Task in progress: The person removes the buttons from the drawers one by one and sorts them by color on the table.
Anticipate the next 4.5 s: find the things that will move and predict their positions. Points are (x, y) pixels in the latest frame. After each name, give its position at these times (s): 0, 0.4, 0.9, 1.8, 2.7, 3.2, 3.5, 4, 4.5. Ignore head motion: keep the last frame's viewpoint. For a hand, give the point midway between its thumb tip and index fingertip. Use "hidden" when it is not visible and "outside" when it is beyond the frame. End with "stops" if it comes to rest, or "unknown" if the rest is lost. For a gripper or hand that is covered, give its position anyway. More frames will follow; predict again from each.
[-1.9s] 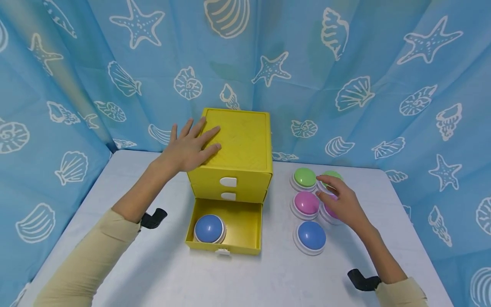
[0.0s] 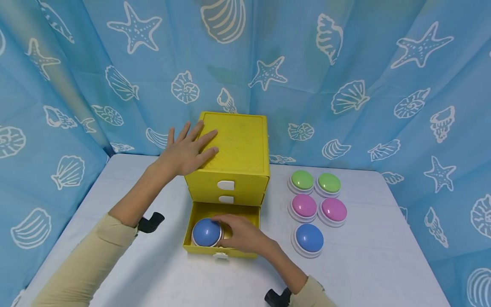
blue round button with white base: (207, 233) (207, 232) (207, 232) (225, 224) (286, 215) (323, 224) (339, 232) (351, 240) (344, 243)
right hand: (218, 229) (213, 229) (210, 228) (226, 219) (285, 211) (321, 218) (336, 225) (347, 235) (340, 237)

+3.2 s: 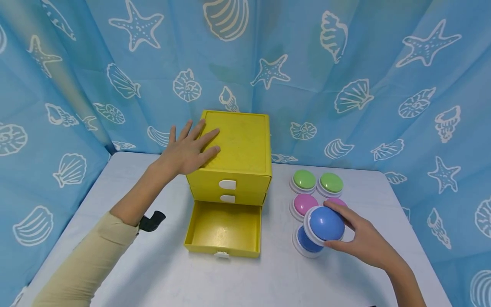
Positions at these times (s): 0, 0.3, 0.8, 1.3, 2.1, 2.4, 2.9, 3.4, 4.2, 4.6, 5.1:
blue round button with white base: (325, 224) (342, 233) (353, 241) (346, 244) stops
right hand: (323, 218) (338, 226) (349, 235) (342, 238) (339, 235) (340, 235) (342, 226) (305, 229) (241, 257) (233, 259) (231, 256)

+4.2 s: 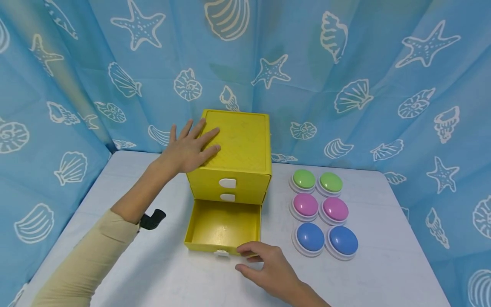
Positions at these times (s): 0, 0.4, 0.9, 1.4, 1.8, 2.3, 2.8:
yellow drawer with white handle: (224, 228) (224, 228) (224, 228) (224, 226) (225, 222) (227, 213) hidden
right hand: (240, 255) (233, 257) (231, 255) (232, 249) (233, 239) (236, 221) unknown

